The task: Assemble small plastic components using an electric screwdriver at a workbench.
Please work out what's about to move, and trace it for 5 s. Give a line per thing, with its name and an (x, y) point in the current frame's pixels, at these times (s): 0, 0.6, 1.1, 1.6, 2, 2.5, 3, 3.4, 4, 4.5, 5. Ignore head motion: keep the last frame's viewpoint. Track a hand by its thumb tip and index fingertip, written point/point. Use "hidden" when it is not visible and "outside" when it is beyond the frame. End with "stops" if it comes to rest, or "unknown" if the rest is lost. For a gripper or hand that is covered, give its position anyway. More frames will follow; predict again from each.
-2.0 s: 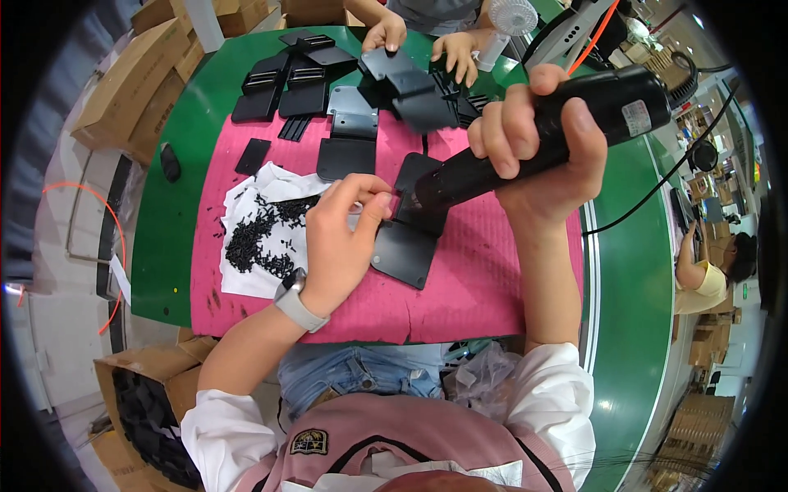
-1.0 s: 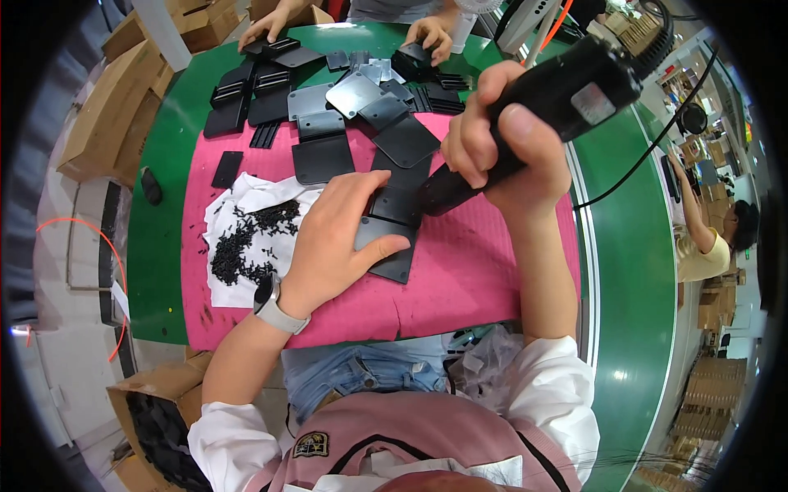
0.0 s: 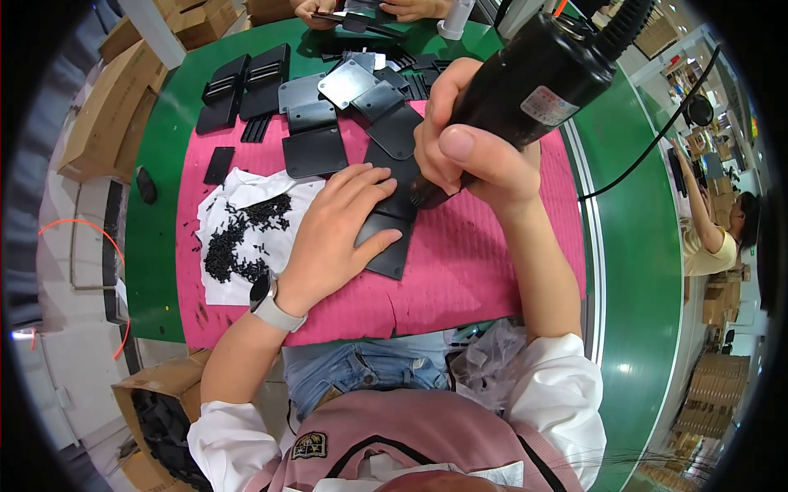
black electric screwdriver: (515, 105) (471, 155) (560, 178) (525, 165) (544, 127) (555, 110) (547, 110) (536, 115) (545, 157) (547, 196) (524, 200)
black folding plastic stand: (392, 207) (387, 207) (150, 309) hidden hidden hidden hidden hidden hidden hidden hidden
black folding plastic stand: (374, 105) (374, 105) (374, 105) (374, 105) (374, 105) (393, 120) (391, 261) stops
left hand: (392, 233)/(391, 187) (395, 224)/(391, 183) (161, 311)/(136, 299) (149, 457)/(140, 454) (138, 218)/(140, 203) (390, 122)/(384, 110) (351, 247)/(351, 236) (267, 216)/(260, 211) (311, 206)/(312, 198) (372, 228)/(381, 218) (368, 241)/(368, 227)
right hand: (436, 136)/(437, 109) (436, 175)/(453, 126) (685, 189)/(643, 134) (608, 164)/(573, 122) (551, 96)/(525, 88) (547, 73)/(548, 84) (541, 72)/(536, 79) (523, 80)/(514, 82) (615, 137)/(553, 89) (629, 184)/(587, 128) (617, 186)/(571, 126)

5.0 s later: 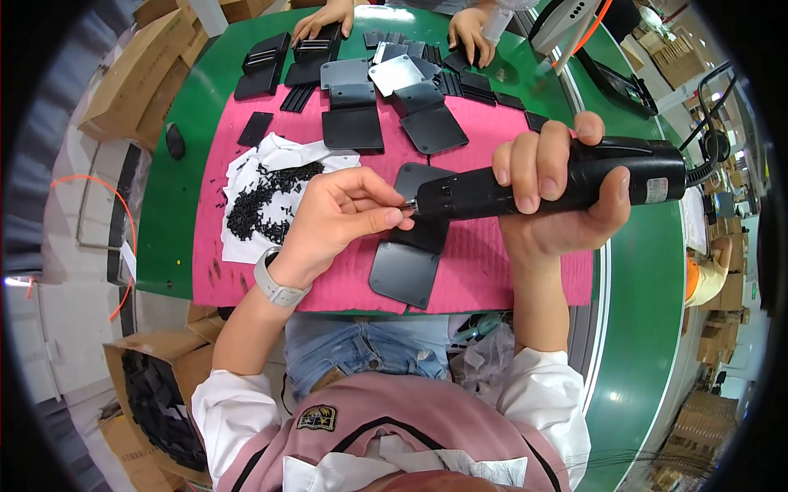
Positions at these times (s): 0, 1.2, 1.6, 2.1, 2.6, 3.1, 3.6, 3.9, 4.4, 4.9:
black electric screwdriver: (548, 182) (513, 144) (502, 140) (514, 176) (545, 202) (555, 210) (559, 199) (554, 196) (543, 188) (576, 176)
left hand: (397, 213)/(397, 201) (400, 225)/(394, 213) (399, 222)/(390, 212) (402, 223)/(387, 217) (389, 219)/(377, 203) (307, 185)/(299, 184) (377, 224)/(384, 219) (396, 232)/(398, 224) (396, 235)/(394, 226) (426, 259)/(429, 223)
right hand: (628, 178)/(592, 122) (424, 191)/(437, 150) (407, 194)/(425, 155) (472, 235)/(453, 173) (559, 257)/(512, 170) (568, 288)/(537, 198) (649, 208)/(601, 150) (641, 202)/(594, 150) (613, 171)/(569, 129) (574, 189)/(530, 139)

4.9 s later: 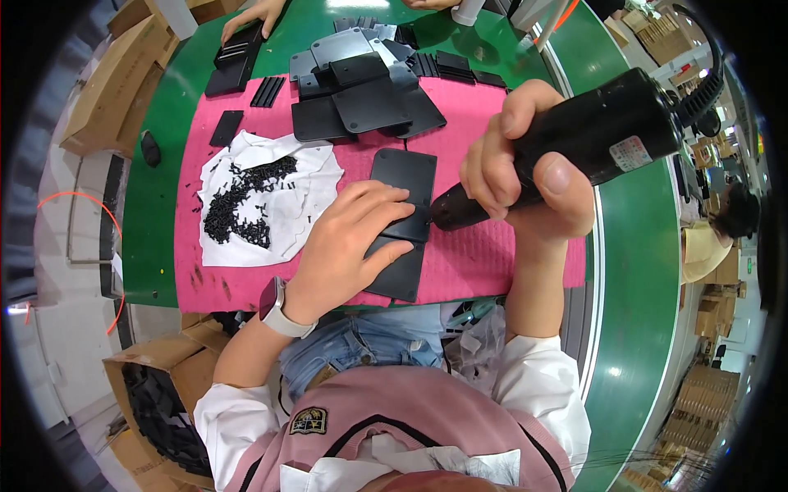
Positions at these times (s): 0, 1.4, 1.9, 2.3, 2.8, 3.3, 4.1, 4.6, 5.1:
black electric screwdriver: (560, 150) (563, 169) (539, 175) (554, 170) (583, 229) (560, 221) (531, 209) (508, 196) (492, 205)
black folding plastic stand: (400, 225) (140, 368) hidden hidden hidden hidden hidden hidden hidden
black folding plastic stand: (358, 77) (358, 77) (358, 77) (364, 81) (346, 227) stops
left hand: (407, 248)/(407, 210) (135, 370)/(128, 369) (106, 317)/(102, 307) (365, 79)/(360, 53) (344, 245)/(350, 224) (269, 184)/(262, 177) (255, 172)/(245, 171) (330, 200)/(341, 189) (330, 192)/(342, 185)
right hand: (558, 164)/(505, 112) (644, 170)/(611, 127) (620, 191)/(568, 137) (607, 193)/(565, 141) (650, 289)/(637, 239) (618, 290)/(596, 234) (603, 282)/(568, 192) (636, 229)/(579, 122) (600, 269)/(559, 154)

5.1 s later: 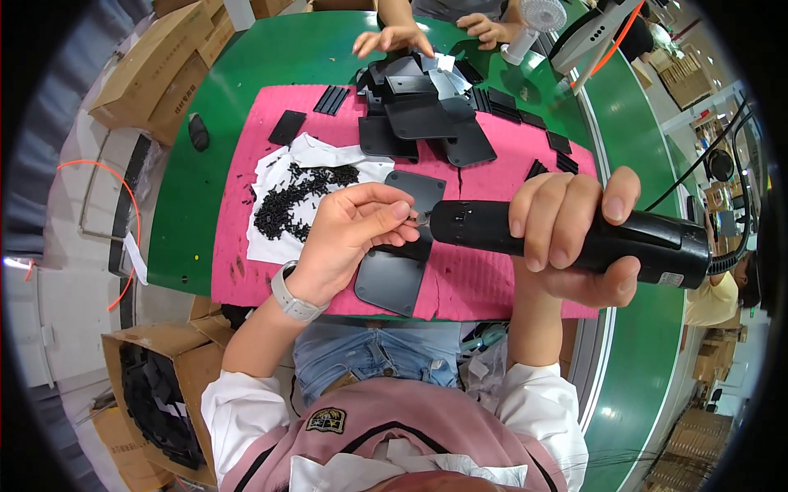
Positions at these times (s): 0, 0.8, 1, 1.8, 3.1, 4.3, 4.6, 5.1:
black electric screwdriver: (569, 236) (572, 224) (566, 205) (551, 205) (551, 226) (481, 173) (480, 168) (481, 162)
left hand: (401, 206)/(409, 201) (387, 209)/(388, 211) (379, 235)/(374, 230) (386, 241)/(372, 243) (411, 263)/(395, 254) (411, 256)/(399, 219) (410, 259)/(398, 223) (413, 259)/(404, 220)
right hand: (637, 286)/(617, 205) (628, 248)/(596, 177) (585, 225)/(545, 162) (481, 248)/(486, 194) (634, 242)/(594, 187) (393, 228)/(411, 175) (394, 221)/(411, 174) (398, 227)/(411, 173)

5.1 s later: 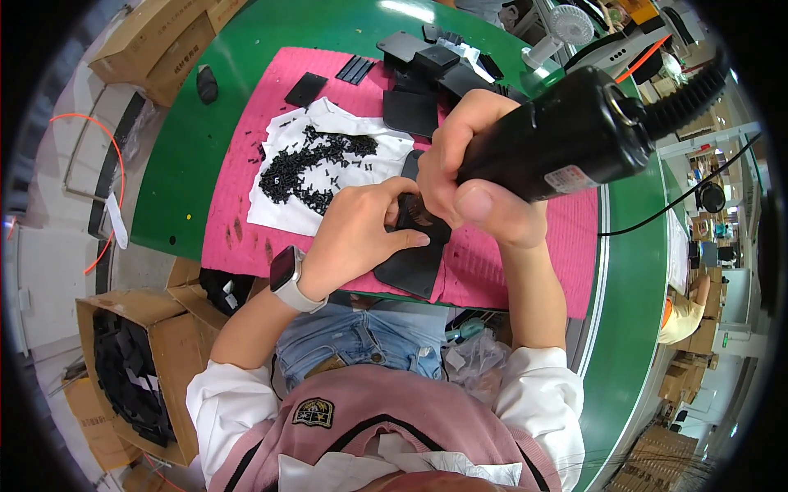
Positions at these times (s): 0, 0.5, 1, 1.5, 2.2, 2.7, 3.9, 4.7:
black electric screwdriver: (536, 148) (533, 170) (607, 226) (567, 212) (590, 158) (605, 163) (625, 264) (610, 221)
black folding plastic stand: (419, 228) (420, 229) (417, 212) (104, 350) hidden hidden hidden hidden
black folding plastic stand: (436, 63) (436, 63) (436, 63) (436, 63) (436, 63) (440, 64) (427, 226) (427, 226)
left hand: (420, 241)/(415, 200) (420, 241)/(410, 206) (423, 241)/(410, 194) (98, 363)/(92, 367) (203, 112)/(203, 98) (423, 87)/(446, 57) (320, 140)/(310, 137) (337, 147)/(334, 145)
right hand: (454, 195)/(459, 148) (445, 218)/(453, 171) (674, 275)/(673, 231) (629, 245)/(613, 185) (598, 151)/(578, 124) (586, 155)/(578, 132) (624, 340)/(610, 288) (648, 270)/(636, 198)

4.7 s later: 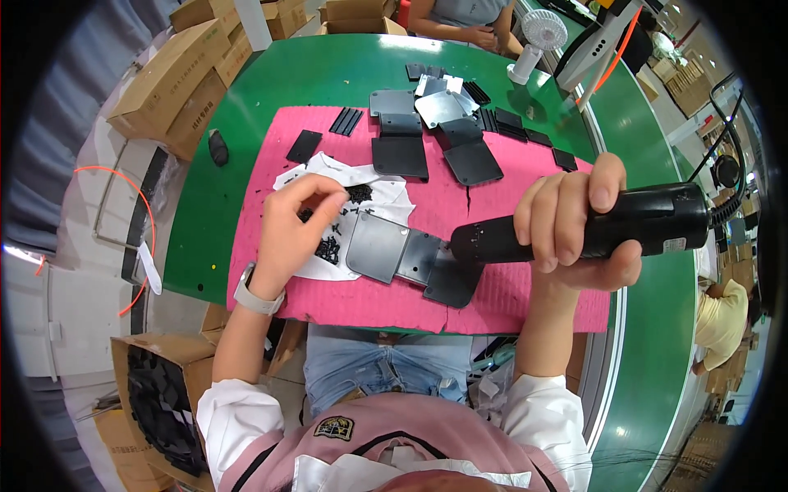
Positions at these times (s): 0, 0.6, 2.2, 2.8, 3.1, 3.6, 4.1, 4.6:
black electric screwdriver: (581, 230) (566, 243) (498, 172) (496, 186) (548, 203) (540, 207) (525, 219) (527, 199)
left hand: (334, 195)/(331, 194) (406, 252)/(406, 246) (408, 233)/(398, 229) (409, 229)/(398, 227) (407, 231)/(399, 228) (408, 246)/(399, 236) (400, 246)/(385, 235) (412, 276)/(396, 231)
right hand: (634, 274)/(606, 198) (643, 270)/(610, 205) (420, 220)/(433, 182) (416, 221)/(429, 188) (631, 191)/(580, 144) (627, 189)/(583, 150) (596, 189)/(556, 154) (601, 151)/(561, 133)

